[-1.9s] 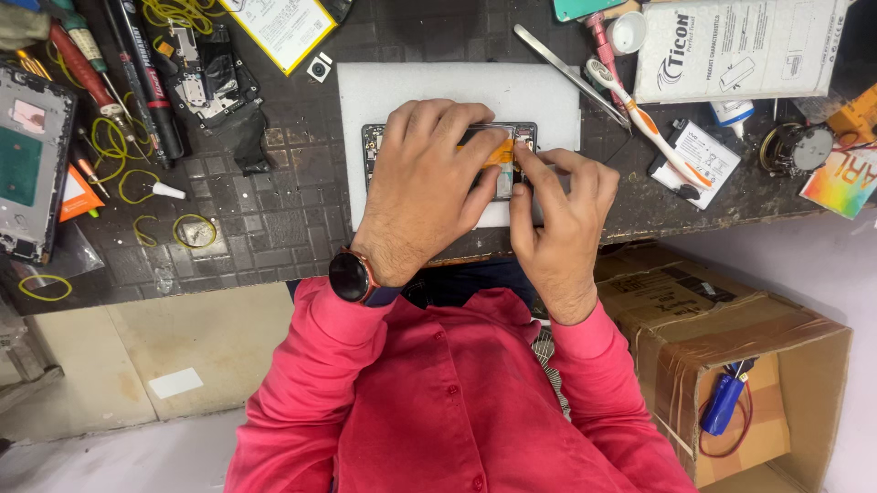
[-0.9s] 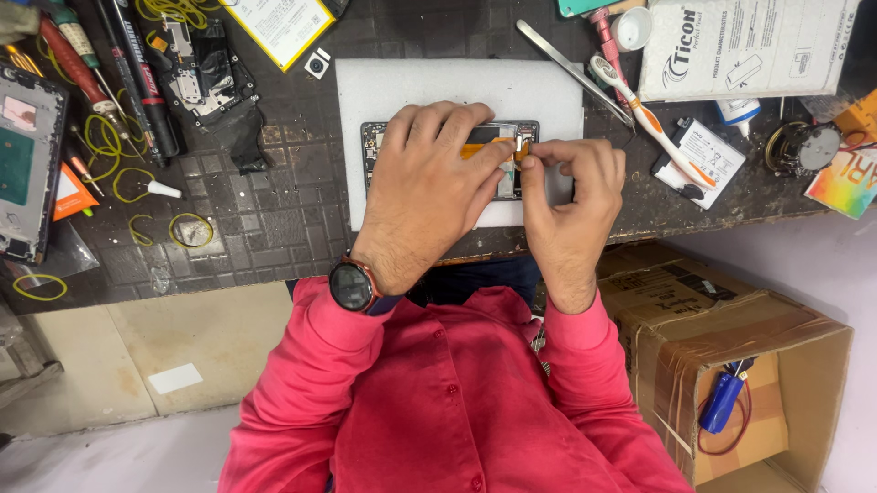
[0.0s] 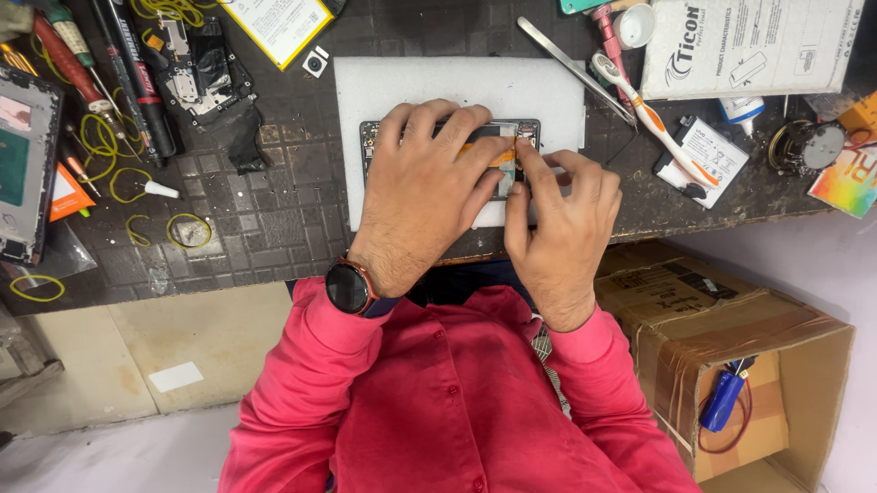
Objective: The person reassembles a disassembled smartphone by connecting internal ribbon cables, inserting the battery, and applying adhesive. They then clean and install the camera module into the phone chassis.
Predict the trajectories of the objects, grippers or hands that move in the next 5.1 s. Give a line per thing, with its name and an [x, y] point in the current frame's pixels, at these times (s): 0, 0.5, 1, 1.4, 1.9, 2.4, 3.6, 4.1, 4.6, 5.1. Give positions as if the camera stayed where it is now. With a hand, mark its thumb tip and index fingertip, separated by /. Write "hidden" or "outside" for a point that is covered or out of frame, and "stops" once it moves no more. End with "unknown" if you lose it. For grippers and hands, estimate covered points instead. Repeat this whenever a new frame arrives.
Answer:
open smartphone chassis with orange ribbon cable: [449, 159] [449, 159] [449, 159] [449, 159] [461, 159] [461, 167] [545, 204] [542, 208] stops
left hand: [495, 176]/[500, 137] [497, 173]/[497, 136] [497, 176]/[498, 139] [495, 176]/[498, 139] [503, 203]/[507, 126] [495, 198]/[511, 121] [524, 204]/[531, 172] [526, 214]/[529, 176] [522, 211]/[522, 181] [522, 207]/[524, 181]
right hand: [520, 186]/[524, 142] [524, 179]/[529, 133] [515, 198]/[531, 145] [517, 199]/[523, 142] [529, 201]/[527, 142] [533, 180]/[568, 141] [527, 215]/[594, 188] [530, 210]/[586, 184] [530, 234]/[577, 214] [539, 220]/[576, 188]

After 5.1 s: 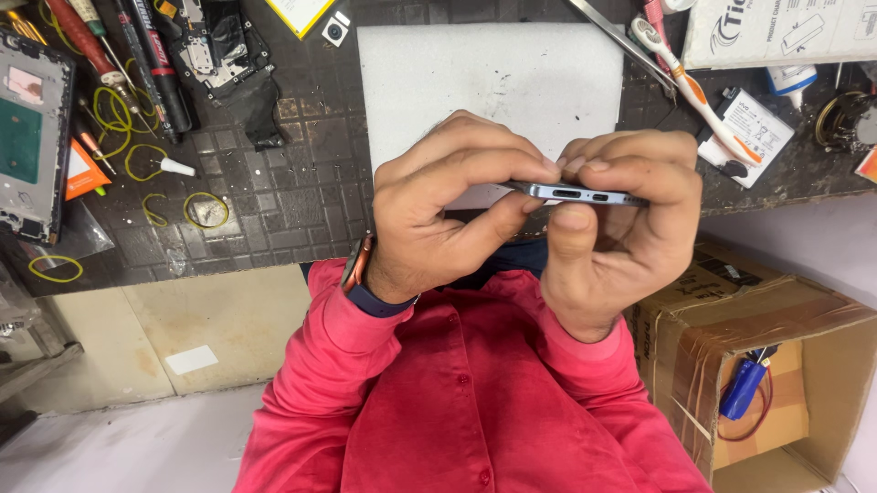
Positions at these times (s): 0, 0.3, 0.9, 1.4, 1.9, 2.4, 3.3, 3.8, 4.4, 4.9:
open smartphone chassis with orange ribbon cable: [559, 199] [560, 196] [550, 188] [537, 176] [551, 169] [545, 172] [569, 187] [481, 243] [481, 287] [480, 284]
left hand: [539, 193]/[542, 165] [539, 191]/[541, 162] [538, 183]/[535, 153] [529, 166]/[519, 141] [535, 173]/[540, 132] [528, 175]/[528, 143] [534, 390]/[423, 416] [532, 331]/[418, 177] [409, 217]/[578, 177] [407, 219]/[591, 195]
right hand: [558, 207]/[599, 173] [555, 196]/[592, 179] [557, 183]/[603, 162] [535, 171]/[595, 152] [551, 174]/[614, 145] [541, 165]/[606, 145] [695, 159]/[697, 120] [629, 236]/[636, 189] [576, 424]/[606, 379] [529, 395]/[550, 403]

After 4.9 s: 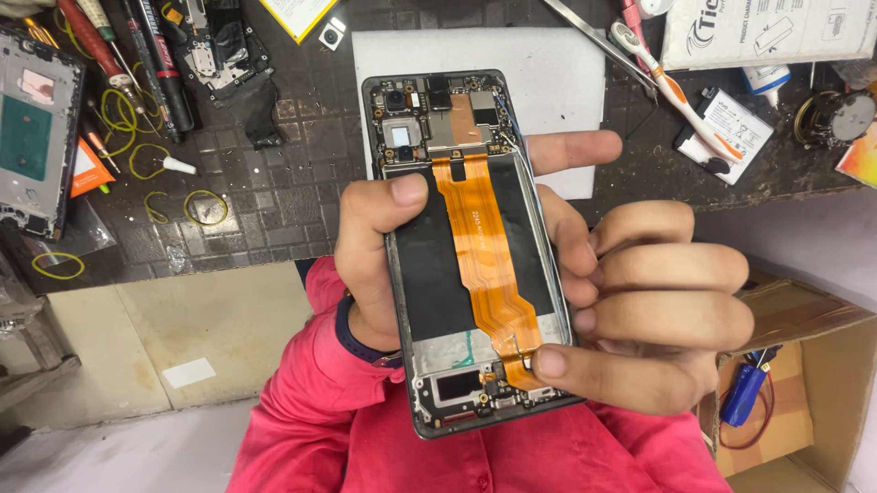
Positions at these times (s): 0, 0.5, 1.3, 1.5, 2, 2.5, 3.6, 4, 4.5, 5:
open smartphone chassis with orange ribbon cable: [473, 246] [482, 227] [582, 244] [594, 301] [664, 323] [665, 315] [685, 298] [689, 295] [690, 294] [682, 287]
left hand: [403, 180]/[577, 169] [430, 157]/[603, 176] [514, 326]/[514, 315] [467, 358]/[445, 355] [536, 351]/[520, 340] [506, 380]/[523, 348] [529, 353]/[543, 346] [532, 369]/[548, 319] [538, 352]/[540, 333] [537, 310]/[547, 327]
right hand: [522, 357]/[542, 361] [501, 328]/[513, 344] [538, 334]/[553, 350] [617, 320]/[647, 342] [609, 326]/[652, 336] [721, 355]/[790, 363] [731, 358]/[818, 355] [737, 356]/[829, 348] [750, 351]/[849, 342] [749, 349]/[861, 338]

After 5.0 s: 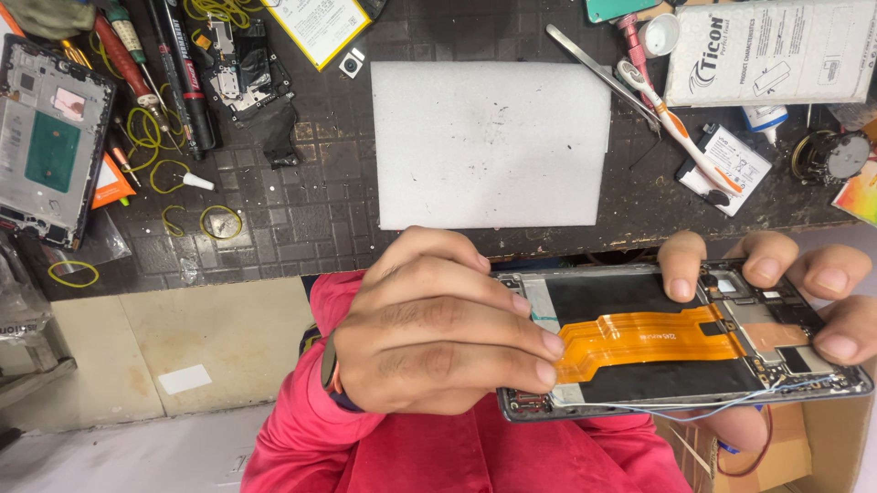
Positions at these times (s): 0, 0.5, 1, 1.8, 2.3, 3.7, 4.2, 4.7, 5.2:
open smartphone chassis with orange ribbon cable: [674, 337] [680, 346] [681, 349] [678, 347] [626, 332] [554, 283] [569, 295] [573, 331] [570, 338]
left hand: [540, 351]/[550, 372] [553, 389]/[555, 377] [543, 390]/[547, 378] [542, 378]/[536, 384] [458, 334]/[418, 192] [517, 285]/[543, 239] [526, 304]/[547, 265] [550, 354]/[587, 330] [557, 371]/[589, 348]
right hand: [735, 395]/[836, 391] [733, 407]/[839, 400] [710, 406]/[816, 391] [666, 413]/[769, 389] [713, 452]/[797, 464] [527, 298]/[566, 303] [556, 321]/[665, 269] [573, 391]/[682, 338] [567, 405]/[679, 358]

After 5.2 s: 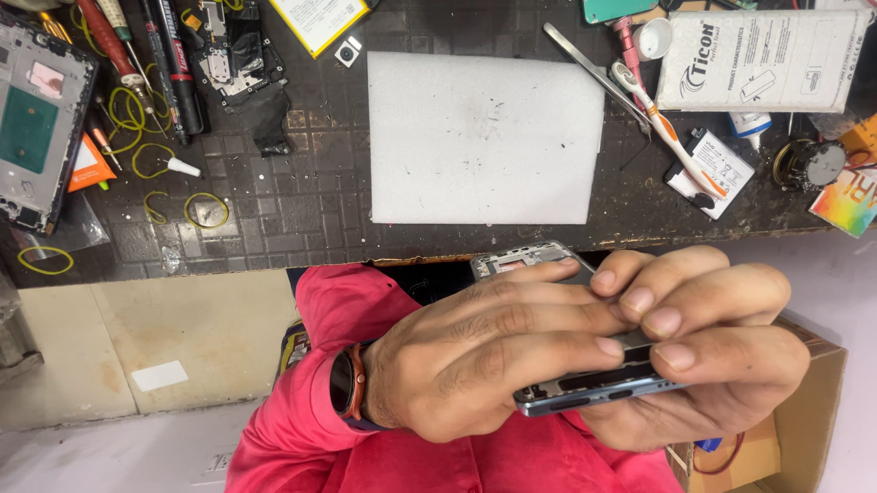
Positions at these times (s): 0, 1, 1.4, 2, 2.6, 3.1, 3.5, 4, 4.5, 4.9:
open smartphone chassis with orange ribbon cable: [578, 326] [572, 314] [565, 318] [565, 314] [560, 286] [569, 289] [568, 298] [565, 305] [543, 293] [478, 264]
left hand: [565, 360]/[602, 333] [575, 348]/[601, 318] [555, 344]/[591, 321] [543, 319]/[565, 273] [525, 293]/[560, 232] [532, 311]/[561, 254] [534, 322]/[572, 266] [527, 323]/[562, 281] [515, 290]/[537, 261] [430, 234]/[454, 210]
right hand: [575, 393]/[686, 346] [576, 384]/[679, 324] [560, 398]/[663, 331] [609, 342]/[646, 239] [554, 309]/[611, 222] [558, 307]/[615, 235] [559, 317]/[613, 268] [553, 325]/[594, 282] [558, 324]/[596, 241] [536, 319]/[549, 239]

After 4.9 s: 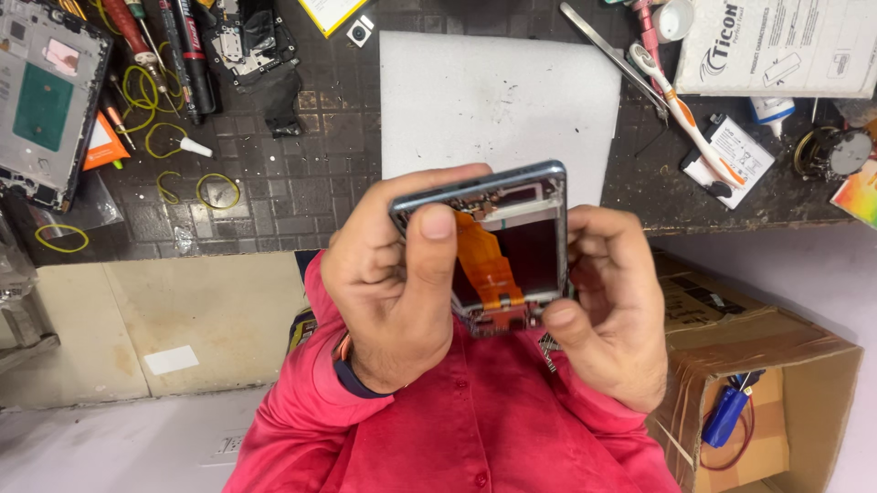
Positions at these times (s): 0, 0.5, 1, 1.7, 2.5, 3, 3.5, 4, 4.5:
open smartphone chassis with orange ribbon cable: [489, 246] [528, 196] [559, 175] [584, 167] [605, 171] [607, 172] stops
left hand: [440, 211]/[466, 188] [429, 180]/[446, 147] [422, 187]/[442, 175] [453, 205]/[468, 211] [445, 217]/[486, 194] [471, 232]/[489, 201] [464, 245]/[488, 197] [471, 228]/[484, 200] [442, 231]/[480, 194]
right hand: [548, 305]/[563, 223] [605, 234]/[638, 203] [621, 224]/[702, 160] [684, 195]/[723, 138] [708, 192]/[747, 136] [707, 189]/[745, 140] [711, 193]/[753, 148] [704, 192]/[752, 139] [706, 197]/[756, 138]

